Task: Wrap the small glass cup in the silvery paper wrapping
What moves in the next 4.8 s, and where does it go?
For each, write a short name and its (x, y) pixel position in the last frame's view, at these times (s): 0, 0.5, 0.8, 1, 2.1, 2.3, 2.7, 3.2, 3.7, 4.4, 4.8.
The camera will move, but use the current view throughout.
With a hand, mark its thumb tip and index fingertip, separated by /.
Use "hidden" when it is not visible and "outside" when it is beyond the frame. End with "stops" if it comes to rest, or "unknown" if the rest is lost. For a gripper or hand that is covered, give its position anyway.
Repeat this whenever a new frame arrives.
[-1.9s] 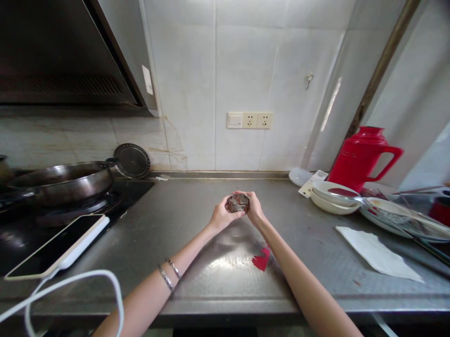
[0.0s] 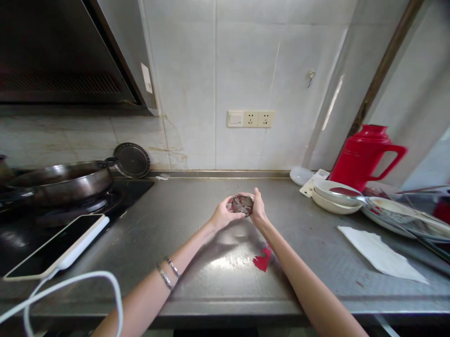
small glass cup: (240, 205) (237, 203) (233, 201) (234, 205) (230, 203) (232, 203) (238, 209) (235, 205) (232, 204) (232, 203) (226, 201)
small silvery-white paper: (250, 197) (248, 197) (246, 198) hidden hidden hidden hidden hidden hidden hidden (237, 200)
left hand: (247, 217)/(241, 199) (245, 210)/(239, 197) (241, 209)/(229, 196) (243, 214)/(232, 199) (242, 210)/(225, 199) (242, 211)/(229, 198) (244, 222)/(240, 204) (244, 213)/(233, 201) (242, 212)/(232, 200) (243, 213)/(227, 200) (239, 207)/(220, 195)
right hand: (255, 188)/(241, 195) (252, 189)/(238, 195) (248, 191)/(236, 194) (244, 194)/(238, 195) (240, 193)/(232, 195) (243, 193)/(234, 197) (246, 193)/(236, 198) (244, 193)/(234, 198) (243, 193)/(234, 198) (243, 191)/(232, 197) (239, 194)/(231, 199)

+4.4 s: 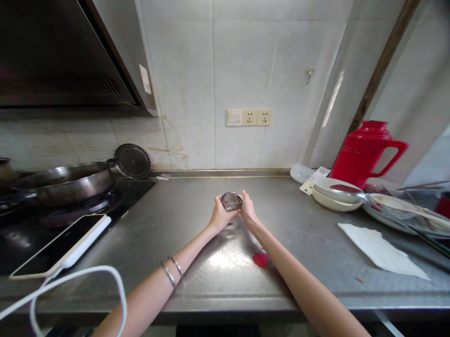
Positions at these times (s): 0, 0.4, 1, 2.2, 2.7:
small glass cup: (231, 201) (225, 199) (236, 203) (224, 197) (222, 197)
small silvery-white paper: hidden (236, 198) (246, 195) (237, 198) (238, 196)
left hand: (242, 211)/(226, 198) (238, 206)/(220, 193) (246, 214)/(234, 200) (234, 202)/(224, 196) (231, 203)/(222, 195)

